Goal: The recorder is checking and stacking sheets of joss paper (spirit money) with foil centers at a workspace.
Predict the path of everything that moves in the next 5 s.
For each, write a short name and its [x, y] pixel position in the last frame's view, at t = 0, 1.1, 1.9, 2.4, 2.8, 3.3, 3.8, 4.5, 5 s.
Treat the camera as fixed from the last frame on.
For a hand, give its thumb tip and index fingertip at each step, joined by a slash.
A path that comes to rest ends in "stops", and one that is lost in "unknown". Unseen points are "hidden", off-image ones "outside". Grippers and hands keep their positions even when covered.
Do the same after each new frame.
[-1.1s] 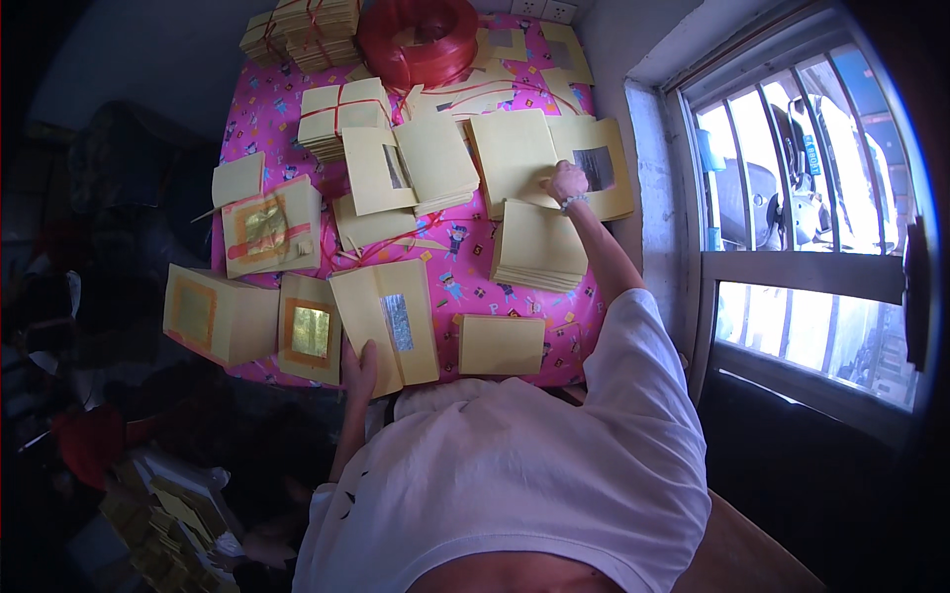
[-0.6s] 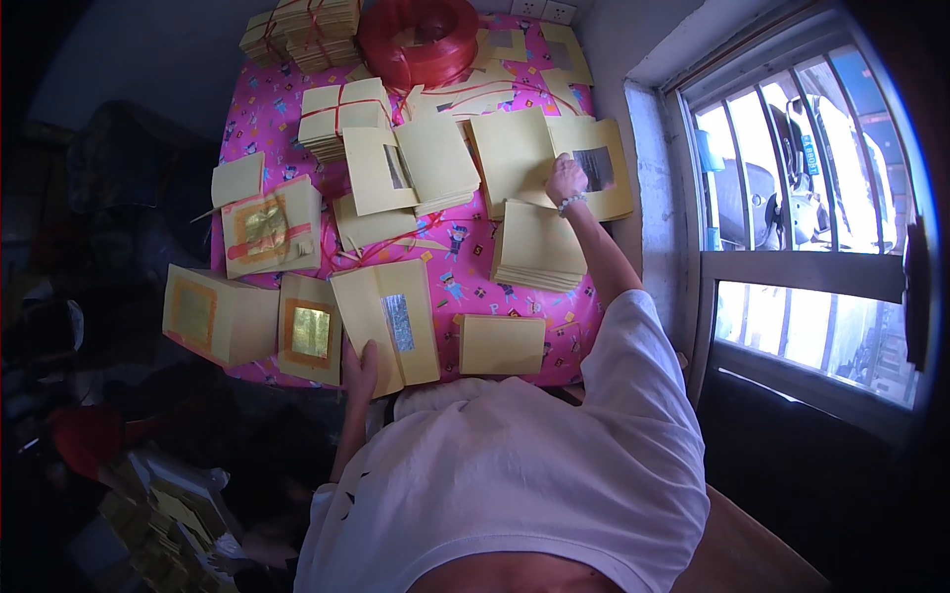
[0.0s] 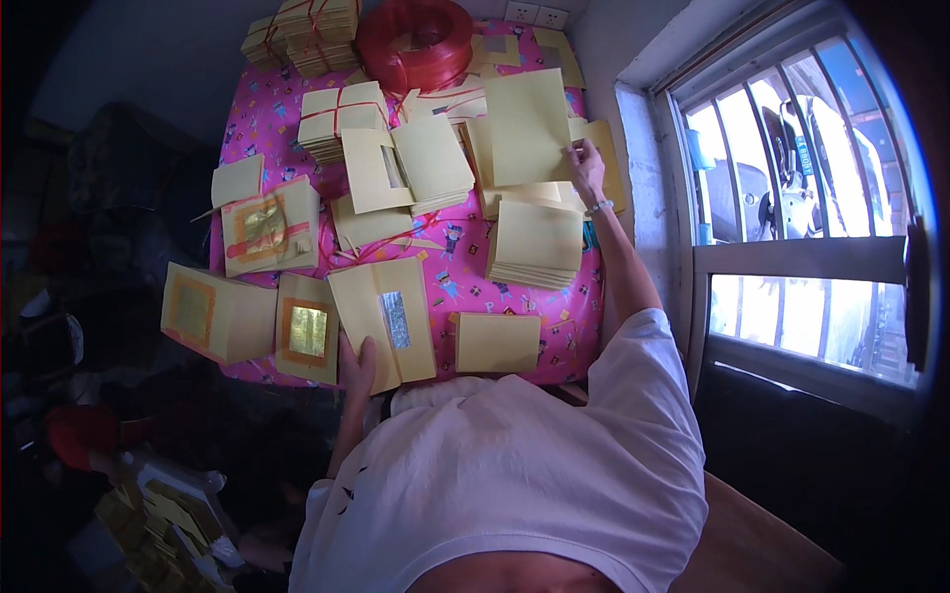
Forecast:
folded joss paper stack with silver foil: [383, 322] [369, 315] [371, 321] [363, 318] [360, 319] [373, 314] stops
plain yellow joss paper sheet: [528, 126] [400, 300] [403, 305] [415, 307] [393, 306] hidden hidden hidden hidden
left hand: [366, 340]/[352, 324] [400, 335]/[395, 327] [406, 336]/[406, 333] [381, 343]/[382, 326] [378, 347]/[371, 315] [395, 337]/[394, 307] [398, 332]/[376, 303] [410, 326]/[391, 310] [406, 326]/[394, 316]
right hand: [564, 149]/[569, 150] [419, 365]/[418, 338] [419, 361]/[421, 331] [453, 327]/[455, 306] [417, 339]/[418, 319] [408, 336]/[409, 320] [413, 338]/[416, 312] [408, 344]/[410, 328] [400, 360]/[405, 331]

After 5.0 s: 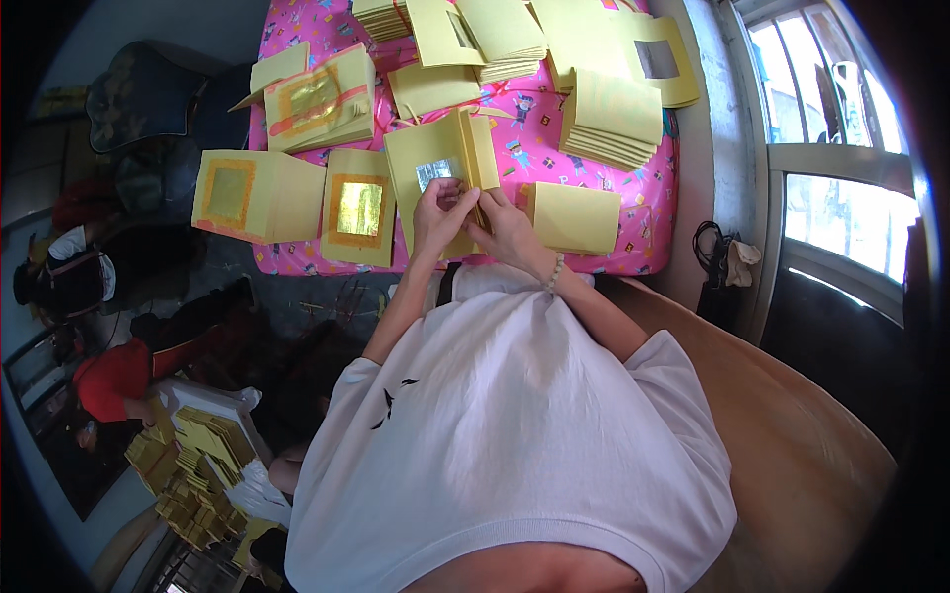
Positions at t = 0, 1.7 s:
left hand: [475, 192]/[459, 185] [428, 195]/[434, 186]
right hand: [468, 228]/[474, 196] [476, 201]/[489, 199]

